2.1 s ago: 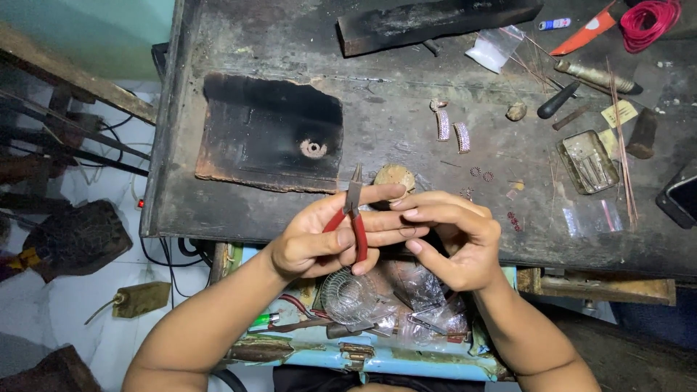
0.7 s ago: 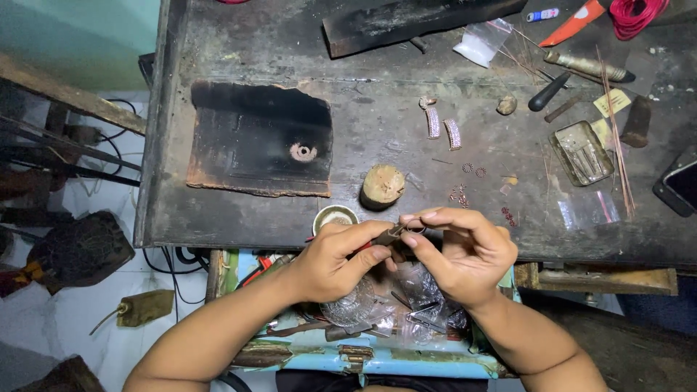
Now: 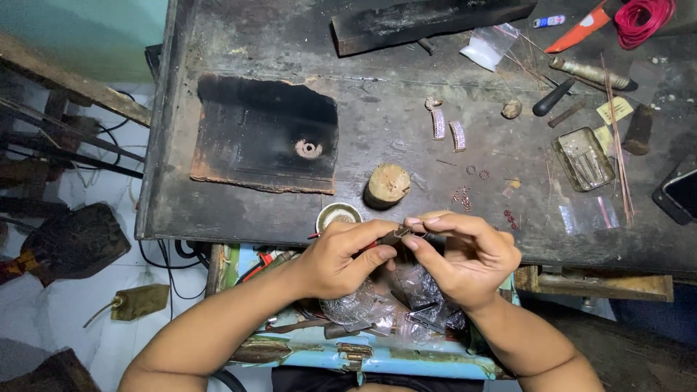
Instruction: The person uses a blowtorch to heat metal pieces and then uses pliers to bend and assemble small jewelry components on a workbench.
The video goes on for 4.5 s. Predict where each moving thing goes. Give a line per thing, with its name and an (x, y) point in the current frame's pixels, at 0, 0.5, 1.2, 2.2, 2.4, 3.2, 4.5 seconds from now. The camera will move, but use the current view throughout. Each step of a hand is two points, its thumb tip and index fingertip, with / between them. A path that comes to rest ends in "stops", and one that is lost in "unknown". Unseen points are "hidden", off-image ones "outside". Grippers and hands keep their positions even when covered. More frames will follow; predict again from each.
red-handled pliers: (383, 240) (378, 250) (381, 258) stops
small metal wire ring: (416, 231) (414, 244) (418, 254) stops
left hand: (392, 244)/(408, 243) (386, 254)/(397, 259) (386, 263)/(396, 265) (388, 268)/(393, 269) (387, 269)/(395, 270) (387, 266)/(395, 269) (386, 261)/(394, 264)
right hand: (407, 237)/(429, 226) (409, 247)/(424, 228) (414, 250)/(419, 246) (416, 256)/(422, 255) (415, 255)/(421, 255) (415, 256)/(421, 258) (409, 271)/(423, 247)

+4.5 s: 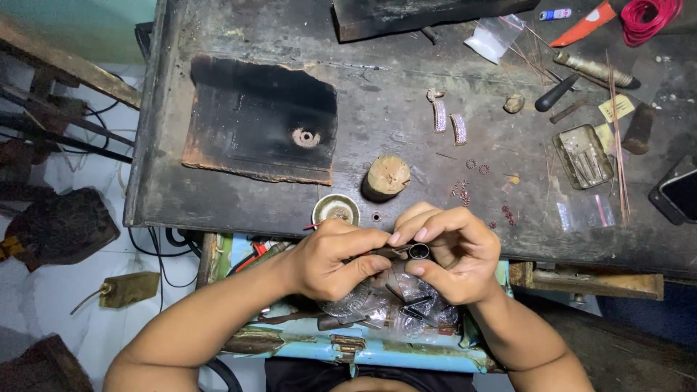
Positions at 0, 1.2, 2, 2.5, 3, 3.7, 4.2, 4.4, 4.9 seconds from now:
right hand: (408, 265)/(423, 241) (413, 250)/(420, 248) (415, 255)/(419, 254) (413, 255)/(419, 256) (411, 255)/(416, 250) (408, 259)/(430, 247) (403, 258)/(432, 246) (399, 269)/(426, 239) (406, 264)/(423, 248)

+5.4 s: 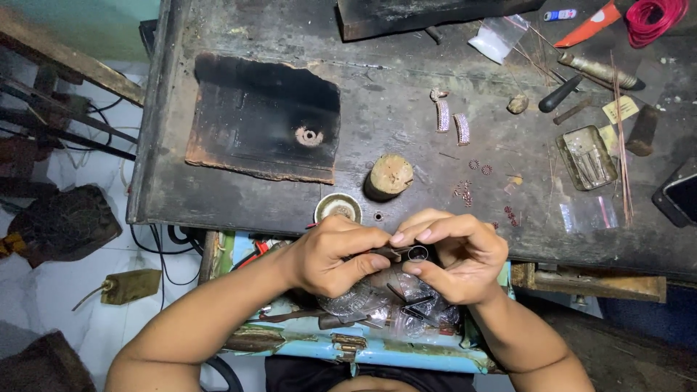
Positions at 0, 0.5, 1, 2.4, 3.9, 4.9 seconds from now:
red-handled pliers: (380, 252) (380, 252) (380, 251) (379, 247) (359, 230) (361, 229)
small metal wire ring: (417, 254) (419, 254) (419, 252) (417, 250) (405, 229) (404, 230)
left hand: (386, 256)/(392, 257) (386, 254)/(394, 256) (387, 251)/(393, 257) (390, 251)/(395, 250) (362, 231)/(387, 249) (363, 229)/(386, 249)
right hand: (404, 265)/(423, 244) (406, 263)/(421, 246) (407, 259)/(421, 245) (405, 259)/(422, 243) (397, 240)/(409, 217) (395, 239)/(409, 221)

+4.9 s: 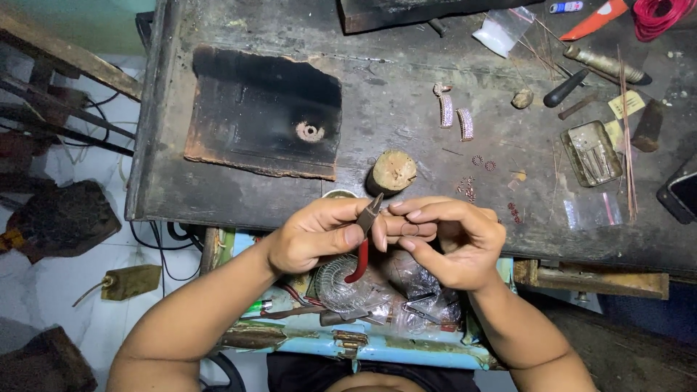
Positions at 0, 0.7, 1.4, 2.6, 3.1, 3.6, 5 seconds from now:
red-handled pliers: (365, 230) (364, 229) (384, 239) hidden hidden hidden hidden
small metal wire ring: (408, 230) (409, 230) (429, 239) (410, 284) (403, 294) (405, 290) (406, 288)
left hand: (367, 230)/(390, 250) (364, 230)/(389, 246) (397, 250)/(413, 245) (390, 267)/(387, 256) (382, 262)/(386, 249) (380, 257)/(388, 243) (382, 250)/(390, 243)
right hand: (399, 238)/(413, 220) (402, 241)/(413, 217) (420, 247)/(426, 230) (399, 289)/(401, 268) (395, 297)/(404, 279) (398, 295)/(405, 273) (405, 292)/(407, 271)

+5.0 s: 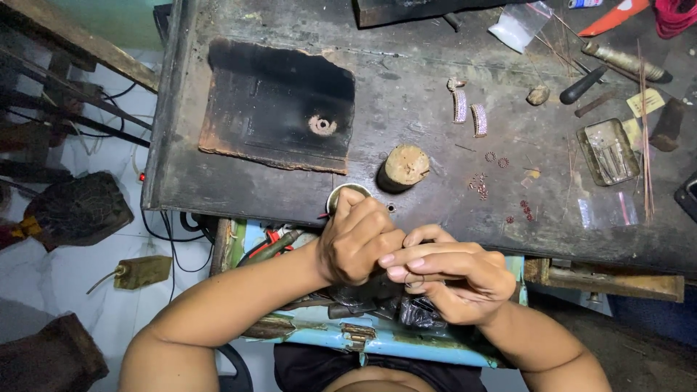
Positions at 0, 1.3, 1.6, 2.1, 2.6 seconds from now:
small metal wire ring: (414, 282) (414, 287) (413, 287) (421, 272) (431, 246)
left hand: (391, 244)/(398, 237) (391, 247)/(397, 240) (391, 247)/(398, 240) (399, 266)/(406, 224) (381, 227)/(391, 215)
right hand: (413, 286)/(416, 266) (411, 288)/(421, 272) (411, 287)/(421, 271) (425, 280)/(429, 260) (428, 245)/(438, 234)

